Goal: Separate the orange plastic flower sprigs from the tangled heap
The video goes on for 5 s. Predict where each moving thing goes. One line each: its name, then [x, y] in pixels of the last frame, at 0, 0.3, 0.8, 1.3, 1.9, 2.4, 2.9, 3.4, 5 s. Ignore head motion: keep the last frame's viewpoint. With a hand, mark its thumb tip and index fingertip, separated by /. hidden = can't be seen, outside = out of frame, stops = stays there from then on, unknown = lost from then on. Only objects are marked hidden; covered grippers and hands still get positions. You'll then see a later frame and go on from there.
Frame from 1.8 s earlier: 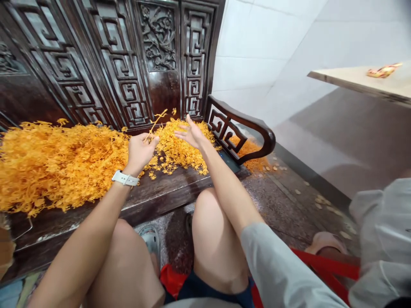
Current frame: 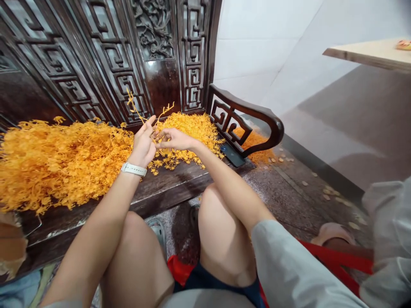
branched orange plastic flower sprig: [148, 122] [134, 121] [137, 127] [148, 130] [146, 127] [142, 129] [145, 129] [141, 136] [163, 149]
left hand: [150, 118]/[155, 117] [135, 113]/[141, 109] [133, 116]/[137, 113] [145, 114]/[156, 129] [154, 125]/[153, 125] [146, 121]/[145, 124] [159, 133]/[150, 130] [144, 118]/[147, 126] [175, 127]/[174, 142]
right hand: [155, 147]/[159, 142] [159, 153]/[159, 142] [162, 136]/[164, 124] [163, 130]/[165, 114] [154, 133]/[159, 129] [151, 129]/[154, 128] [152, 118]/[158, 125] [175, 145]/[176, 143] unknown

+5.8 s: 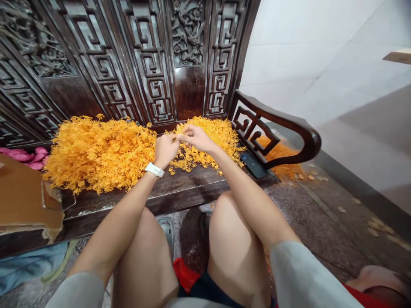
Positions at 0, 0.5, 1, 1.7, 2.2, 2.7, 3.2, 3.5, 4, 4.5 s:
branched orange plastic flower sprig: [175, 141] [178, 140] [163, 131] [179, 129] [173, 126] [183, 133] [179, 136] [180, 138] [173, 138] [165, 141]
left hand: [179, 137]/[179, 145] [190, 131]/[188, 144] [158, 113]/[169, 118] [192, 132]/[187, 132] [185, 124]/[180, 129] [201, 132]/[198, 136] [195, 136]/[192, 135] [192, 143]/[187, 135] [187, 137]/[179, 132] [175, 130]/[173, 131]
right hand: [176, 134]/[183, 135] [201, 129]/[200, 130] [208, 116]/[195, 126] [197, 119]/[199, 119] [206, 108]/[193, 120] [199, 110]/[199, 127] [194, 109]/[196, 128] [193, 104]/[194, 126] [199, 106]/[203, 126] [191, 151]/[195, 152]

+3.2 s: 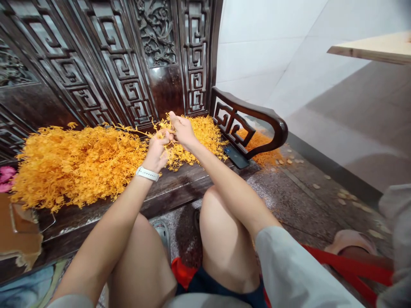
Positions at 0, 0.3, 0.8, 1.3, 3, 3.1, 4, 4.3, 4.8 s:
branched orange plastic flower sprig: [157, 137] [159, 139] [150, 140] [145, 144] [158, 147] [158, 146] [152, 147] [152, 149] [148, 150]
left hand: [174, 136]/[170, 134] [171, 143]/[165, 135] [164, 137]/[156, 133] [154, 131]/[152, 132] [167, 136]/[162, 140] [171, 138]/[164, 141] [162, 129]/[160, 133] [167, 128]/[165, 135] [161, 138]/[156, 144]
right hand: [168, 109]/[174, 127] [166, 104]/[172, 125] [173, 105]/[181, 125] [174, 150]/[179, 151] [161, 123]/[166, 135] [160, 125]/[167, 136] [173, 112]/[180, 127] [166, 114]/[173, 122] [160, 118]/[169, 132]

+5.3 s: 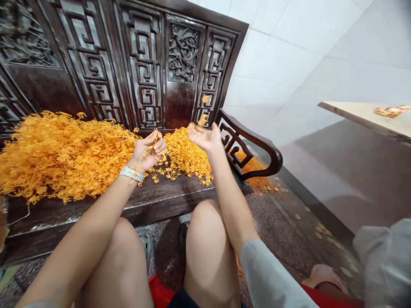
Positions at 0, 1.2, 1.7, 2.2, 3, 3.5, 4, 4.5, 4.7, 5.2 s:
branched orange plastic flower sprig: [149, 150] [159, 150] [251, 181] [250, 307] hidden hidden hidden hidden hidden hidden
small orange plastic flower sprig: hidden hidden hidden hidden hidden [134, 143] [149, 127] [201, 119] [197, 118] [190, 128]
left hand: [159, 133]/[161, 138] [159, 130]/[170, 134] [174, 154]/[175, 151] [135, 156]/[137, 151] [135, 156]/[132, 150] [135, 157]/[123, 147] unknown
right hand: [215, 126]/[203, 131] [181, 138]/[181, 140] [244, 172]/[244, 174] [209, 239]/[212, 247] [136, 142]/[136, 140] [135, 142]/[136, 139] [155, 122]/[158, 124] [207, 117]/[210, 118] [204, 114]/[204, 117] [203, 114]/[196, 124]

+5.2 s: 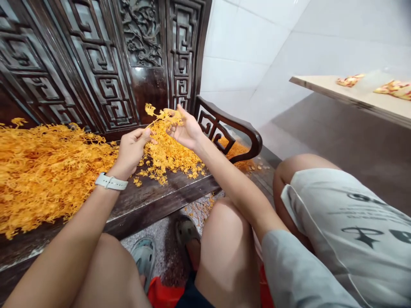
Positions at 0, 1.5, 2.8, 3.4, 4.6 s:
small orange plastic flower sprig: [160, 118] [152, 145] [140, 126] [119, 136] [161, 146]
left hand: [151, 129]/[152, 138] [150, 132]/[148, 141] [142, 133]/[146, 135] [123, 138]/[125, 139] [163, 145]/[165, 145]
right hand: [172, 100]/[166, 113] [157, 144]/[159, 142] unknown

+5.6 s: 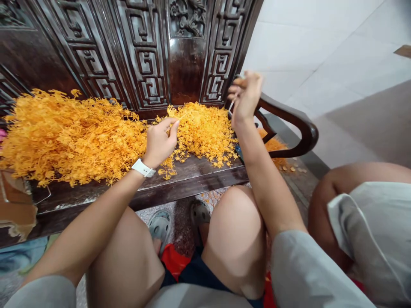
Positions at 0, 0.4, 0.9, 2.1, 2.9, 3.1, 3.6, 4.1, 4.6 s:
small orange plastic flower sprig: [175, 120] [196, 126] [191, 130] [181, 135] [186, 149] [186, 149] [183, 153] [179, 160] [158, 167]
left hand: [177, 121]/[179, 123] [195, 135]/[193, 136] [189, 129]/[186, 135] [171, 137]/[184, 137] [187, 136]/[193, 140] [189, 135]/[190, 139] [185, 143]/[186, 149] [196, 146]/[186, 151] [185, 119]/[157, 140]
right hand: [247, 75]/[237, 77] [200, 92]/[195, 107] [220, 103]/[219, 110] [183, 122]/[190, 133] [180, 122]/[190, 132] [178, 125]/[186, 134] [184, 137]/[190, 141] [187, 142]/[185, 142] [202, 114]/[217, 124]

